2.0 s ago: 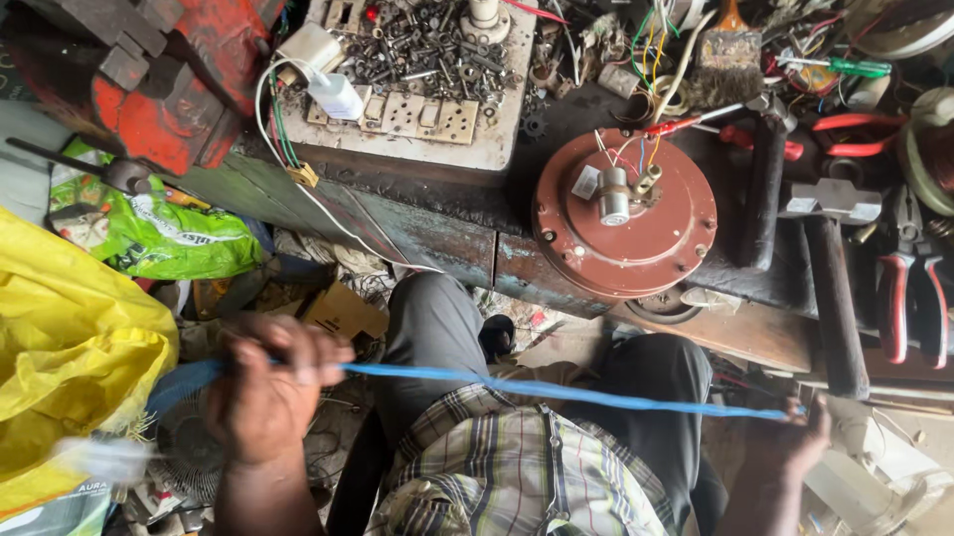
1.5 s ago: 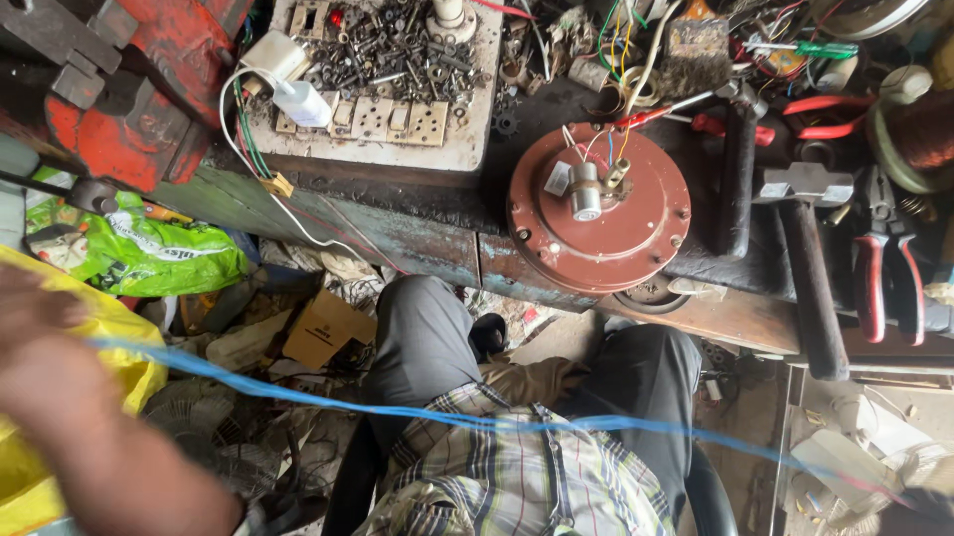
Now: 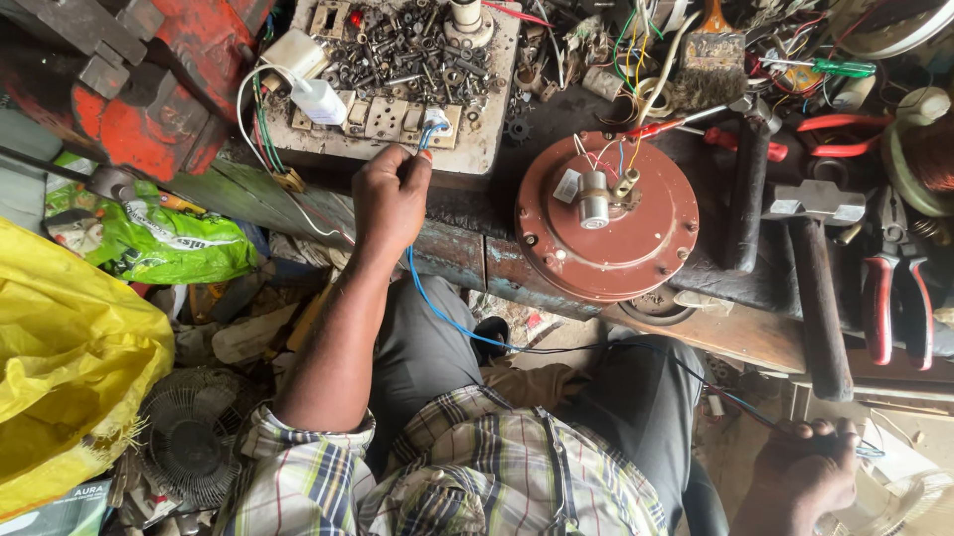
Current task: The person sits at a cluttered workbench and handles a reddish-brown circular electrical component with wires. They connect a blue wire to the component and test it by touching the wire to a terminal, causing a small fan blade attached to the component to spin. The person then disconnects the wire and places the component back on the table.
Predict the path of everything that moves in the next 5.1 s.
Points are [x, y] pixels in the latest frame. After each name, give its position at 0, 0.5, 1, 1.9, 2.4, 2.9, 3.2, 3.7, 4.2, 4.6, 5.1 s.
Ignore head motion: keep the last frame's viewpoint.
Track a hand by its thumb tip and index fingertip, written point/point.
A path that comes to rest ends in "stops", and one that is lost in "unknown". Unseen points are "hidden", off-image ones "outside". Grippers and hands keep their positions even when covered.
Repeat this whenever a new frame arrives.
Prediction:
blue test cable with white plug: [484, 341] [494, 331] [504, 330] [572, 353] [494, 313] [648, 387] [615, 377] [607, 371] [597, 373] [584, 376] [653, 400]
left hand: [426, 152]/[415, 172] [455, 161]/[415, 108] [474, 180]/[429, 109] [696, 463]/[696, 447] [587, 425]/[590, 414] [577, 346]/[566, 303] [608, 237]/[576, 186] [582, 192]/[583, 148] [607, 198]/[607, 182] [606, 208]/[608, 189] [621, 201]/[622, 184]
right hand: [856, 433]/[843, 425] [848, 443]/[834, 426] [830, 426]/[817, 417] [567, 449]/[577, 416] [820, 477]/[794, 438] [823, 477]/[796, 446] [753, 437]/[727, 414] [706, 423]/[683, 404] [680, 415]/[655, 398] [652, 407]/[626, 398] [621, 405]/[595, 397]

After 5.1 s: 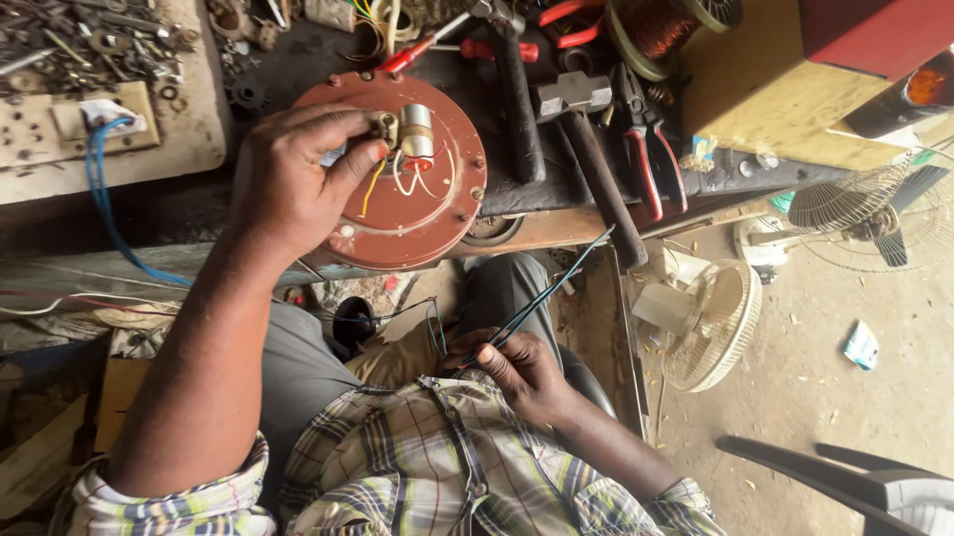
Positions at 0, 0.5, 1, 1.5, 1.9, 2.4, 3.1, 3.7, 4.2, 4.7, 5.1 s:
blue test cable with white plug: [507, 331] [479, 351] [451, 365] [477, 362] [421, 340] [385, 349] [356, 315] [351, 316] [351, 312] [357, 310] [360, 307]
reddish-brown round fan motor: [388, 171] [358, 174] stops
left hand: [382, 142]/[373, 121] [418, 347]/[409, 302] [444, 390]/[443, 376] [464, 385]/[460, 370] [396, 333]/[398, 326] [341, 287]/[343, 286] [333, 283]/[337, 285] stops
right hand: [479, 352]/[455, 354] [439, 389]/[437, 384] [487, 378]/[487, 350] [532, 310]/[530, 301] [586, 296]/[576, 289] [561, 295]/[547, 277] [539, 218]/[530, 202] [480, 153]/[474, 148] [481, 154]/[477, 151] [485, 153]/[480, 153] [515, 138]/[507, 135]

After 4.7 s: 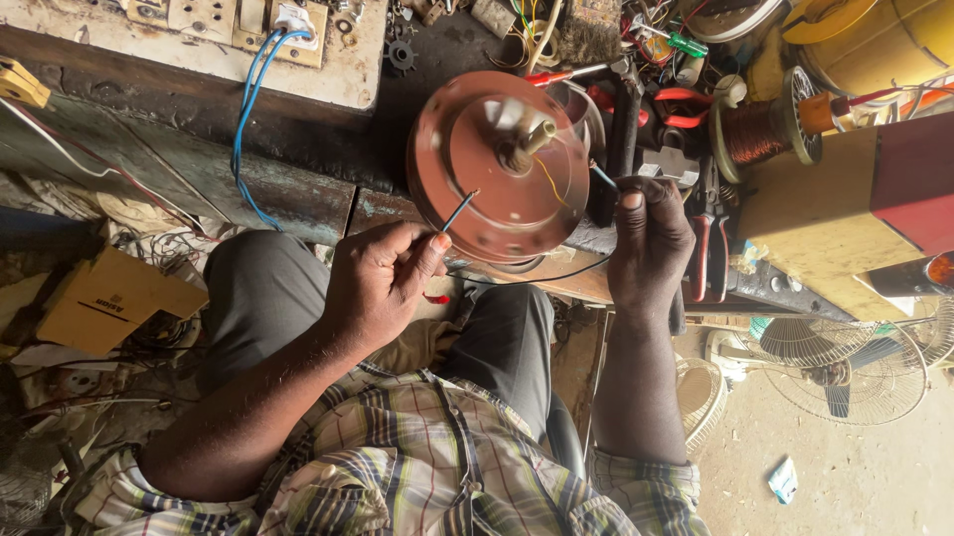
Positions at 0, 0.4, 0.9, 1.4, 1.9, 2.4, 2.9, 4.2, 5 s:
blue test cable with white plug: [447, 275] [449, 274] [444, 272] [439, 272] [420, 268] [386, 272] [349, 292] [361, 249] [381, 233]
left hand: [443, 241]/[440, 248] [442, 245]/[439, 251] [426, 247]/[429, 251] [420, 242]/[423, 245] [397, 238]/[401, 242] [361, 228]/[372, 227] [352, 225]/[359, 226] [366, 180]/[367, 178] [396, 119]/[388, 118]
right hand: [624, 191]/[615, 189] [649, 190]/[638, 185] [673, 201]/[662, 196] [674, 215]/[664, 205] [694, 252]/[683, 240] [656, 319]/[656, 297] [620, 325]/[620, 307] [613, 314]/[606, 305] [648, 303]/[646, 292]

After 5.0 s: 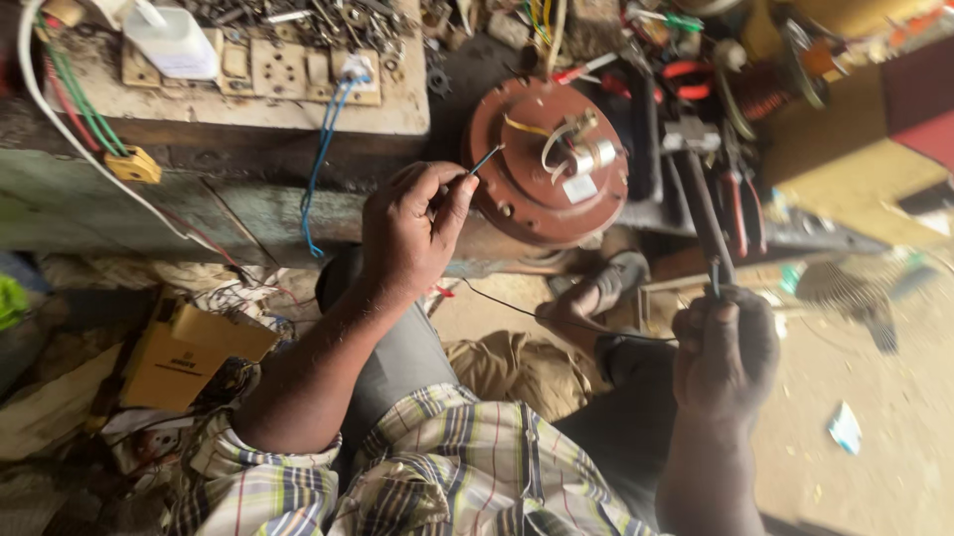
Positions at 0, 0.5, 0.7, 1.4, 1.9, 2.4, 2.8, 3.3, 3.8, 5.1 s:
blue test cable with white plug: [462, 281] [479, 271] [479, 268] [479, 260] [478, 264] [480, 264] [475, 265] [475, 264] [476, 265] [469, 271]
right hand: [729, 306]/[723, 294] [705, 270]/[700, 265] [696, 268]/[694, 265] [642, 224]/[641, 218] [641, 203]/[644, 196] [633, 171]/[637, 167] [639, 205]/[644, 196] [632, 213]/[636, 203] [642, 212]/[647, 207] [705, 223]/[698, 219]

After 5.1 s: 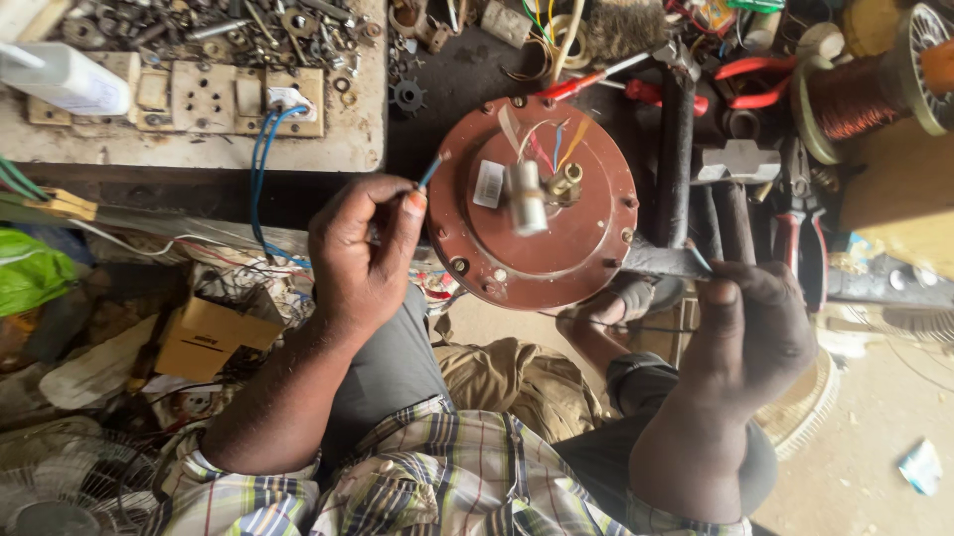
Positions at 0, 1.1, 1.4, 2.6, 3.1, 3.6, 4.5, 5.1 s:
blue test cable with white plug: [444, 298] [398, 323] [313, 377] [345, 322] stops
left hand: [420, 202]/[417, 200] [471, 371]/[463, 366] [185, 350]/[215, 345] [141, 288]/[114, 277] [218, 132]/[188, 57] [194, 128]/[168, 57] [203, 123]/[189, 76] [202, 98]/[187, 60]
right hand: [724, 285]/[719, 272] [399, 401]/[402, 365] [396, 412]/[394, 367] [418, 387]/[402, 361] [418, 391]/[406, 364] [425, 379]/[410, 352] [432, 376]/[424, 350] [460, 366]/[448, 344]

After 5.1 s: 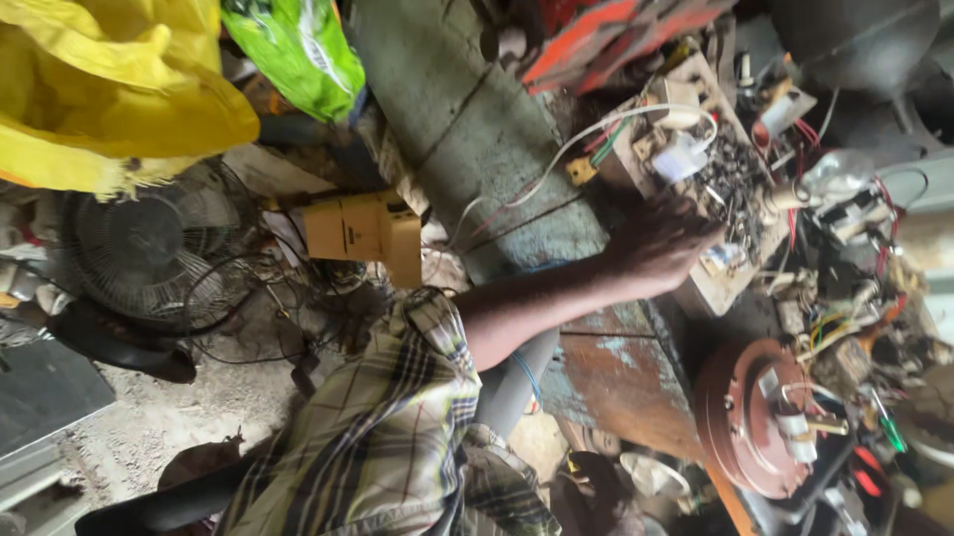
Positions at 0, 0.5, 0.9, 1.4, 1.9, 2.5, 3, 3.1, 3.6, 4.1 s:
right hand: [565, 485]/[578, 462] [591, 517]/[602, 496] [599, 530]/[619, 510] outside outside outside outside outside outside outside

